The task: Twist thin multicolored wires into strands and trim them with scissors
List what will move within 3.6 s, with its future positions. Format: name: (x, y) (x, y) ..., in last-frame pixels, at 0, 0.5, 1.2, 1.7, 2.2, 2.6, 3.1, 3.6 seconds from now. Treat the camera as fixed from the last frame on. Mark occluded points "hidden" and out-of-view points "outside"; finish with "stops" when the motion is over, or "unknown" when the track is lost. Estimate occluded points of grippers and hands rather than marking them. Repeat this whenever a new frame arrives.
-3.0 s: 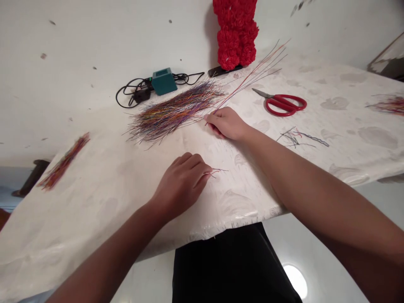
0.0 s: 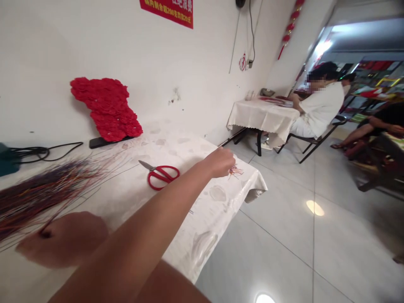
long bunch of thin multicolored wires: hidden hidden (69, 207) outside outside outside outside outside

